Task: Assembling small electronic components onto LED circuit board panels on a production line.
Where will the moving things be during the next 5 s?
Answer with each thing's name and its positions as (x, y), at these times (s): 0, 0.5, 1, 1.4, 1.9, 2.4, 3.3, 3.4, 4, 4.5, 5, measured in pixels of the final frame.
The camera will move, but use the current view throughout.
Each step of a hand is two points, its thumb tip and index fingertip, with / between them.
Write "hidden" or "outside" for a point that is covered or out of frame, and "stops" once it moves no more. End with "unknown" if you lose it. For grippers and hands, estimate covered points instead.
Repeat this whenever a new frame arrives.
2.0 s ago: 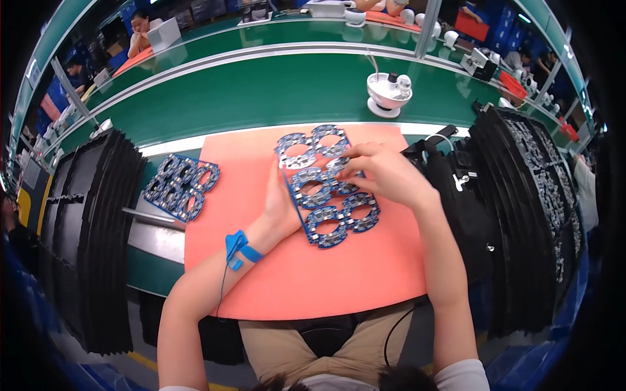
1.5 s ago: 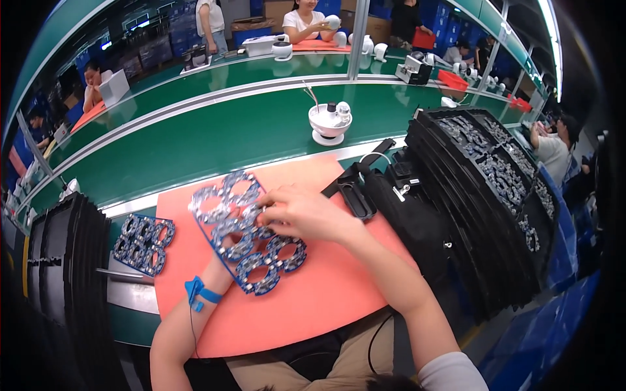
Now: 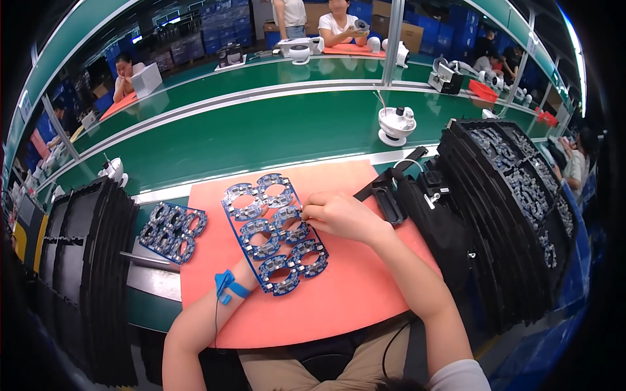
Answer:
blue six-ring LED circuit board panel: hidden (276, 235) (277, 234) (292, 220) (310, 209) (304, 217) (303, 216) (303, 215) (305, 218) (309, 218) (314, 234)
right hand: (313, 222)/(310, 217) (299, 224)/(300, 219) (301, 195)/(297, 196) (317, 178)/(313, 184) (330, 172)/(327, 180) (315, 185)/(318, 179) (289, 226)/(288, 221) (289, 226)/(285, 219) (287, 229)/(287, 222) (324, 173)/(325, 168) (314, 193)/(320, 188)

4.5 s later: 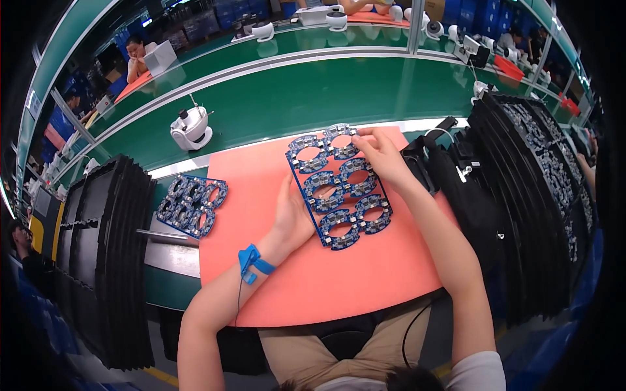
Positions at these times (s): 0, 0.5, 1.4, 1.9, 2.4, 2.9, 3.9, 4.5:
blue six-ring LED circuit board panel: (339, 186) (344, 204) (339, 211) (343, 214) (347, 217) (348, 220) (354, 222) (356, 223)
left hand: (292, 171)/(326, 167) (288, 176)/(319, 167) (286, 176)/(314, 173) (292, 177)/(320, 174) (295, 179)/(318, 177) (300, 178)/(322, 178) (306, 178)/(329, 178) (305, 180)/(330, 181)
right hand: (355, 138)/(356, 134) (345, 160)/(350, 154) (319, 194)/(316, 190) (322, 200)/(321, 195) (316, 203)/(309, 195) (319, 200)/(312, 191) (324, 193)/(322, 186) (338, 187)/(337, 181)

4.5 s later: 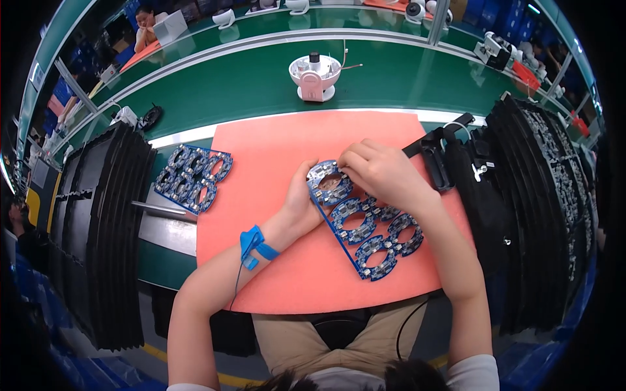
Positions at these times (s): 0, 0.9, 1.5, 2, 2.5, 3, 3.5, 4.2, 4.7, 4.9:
right hand: (352, 171)/(352, 164) (350, 173)/(348, 165) (351, 182)/(348, 175) (341, 180)/(340, 168) (353, 173)/(351, 165) (353, 177)/(353, 169) (361, 177)/(360, 171) (348, 184)/(346, 172) (337, 189)/(336, 176) (340, 188)/(339, 174)

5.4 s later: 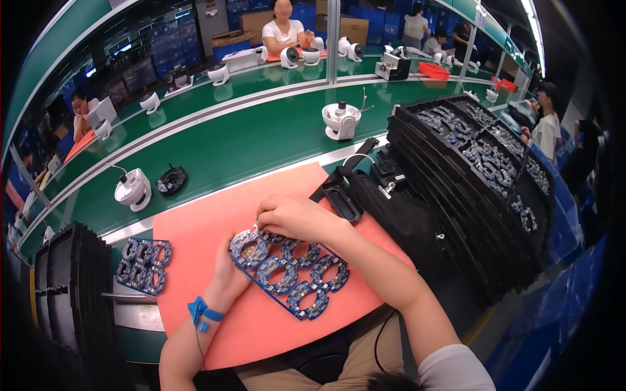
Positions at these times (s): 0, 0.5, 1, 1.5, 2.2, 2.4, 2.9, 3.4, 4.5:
blue six-ring LED circuit board panel: (290, 266) (287, 263) (278, 259) (252, 268) (257, 270) (255, 272) (252, 274) stops
left hand: (233, 232)/(257, 229) (232, 231)/(257, 227) (222, 230)/(248, 224) (232, 241)/(255, 239) (233, 235)/(247, 240) (227, 242)/(240, 249) (231, 239)/(234, 256) (232, 240)/(234, 252) (262, 263)/(258, 239)
right hand: (268, 230)/(264, 224) (274, 217)/(268, 211) (261, 206)/(260, 206) (251, 214)/(250, 214) (259, 210)/(257, 204) (258, 213)/(254, 209) (258, 220)/(252, 214) (258, 221)/(254, 216) (249, 242)/(244, 237)

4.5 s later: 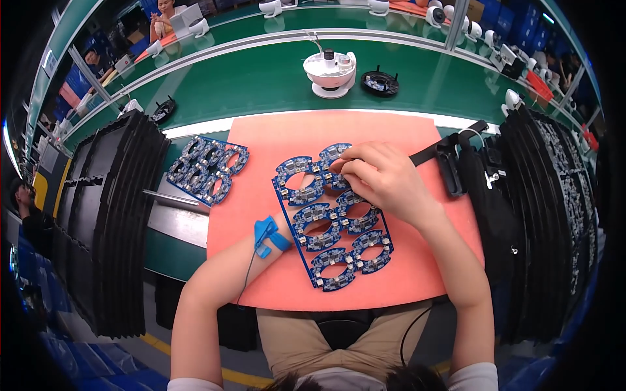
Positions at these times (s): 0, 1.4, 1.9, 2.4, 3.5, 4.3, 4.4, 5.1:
blue six-ring LED circuit board panel: (335, 218) (336, 221) (334, 221) (339, 221) (360, 162) (355, 160) (359, 161) (362, 157)
left hand: (356, 204)/(359, 177) (346, 208)/(350, 173) (352, 210)/(351, 171) (354, 203)/(356, 168) (331, 155)/(357, 156) (347, 151)/(370, 177) (349, 152)/(376, 177) (350, 154)/(362, 179)
right hand: (353, 176)/(352, 170) (367, 160)/(361, 152) (367, 170)/(365, 162) (361, 163)/(357, 148) (373, 177)/(373, 171) (372, 189)/(374, 180) (374, 187)/(376, 177) (361, 182)/(358, 175)

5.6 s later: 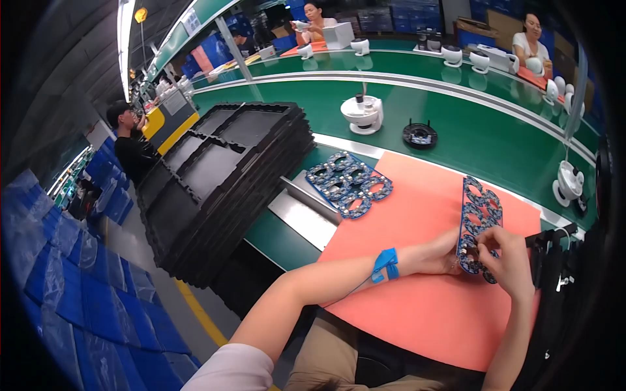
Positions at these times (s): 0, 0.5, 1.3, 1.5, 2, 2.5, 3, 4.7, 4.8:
left hand: (471, 224)/(480, 244) (475, 222)/(479, 242) (476, 225)/(488, 241) (475, 225)/(487, 242) (473, 225)/(482, 241) (473, 224)/(482, 240) (474, 224)/(487, 238) (462, 222)/(478, 229) (466, 222)/(483, 233)
right hand: (480, 253)/(484, 243) (473, 251)/(473, 242) (470, 257)/(471, 249) (470, 258)/(472, 251) (475, 255)/(477, 248) (472, 255)/(476, 248) (481, 253)/(486, 247) (485, 238)/(485, 231) (489, 242)/(488, 236)

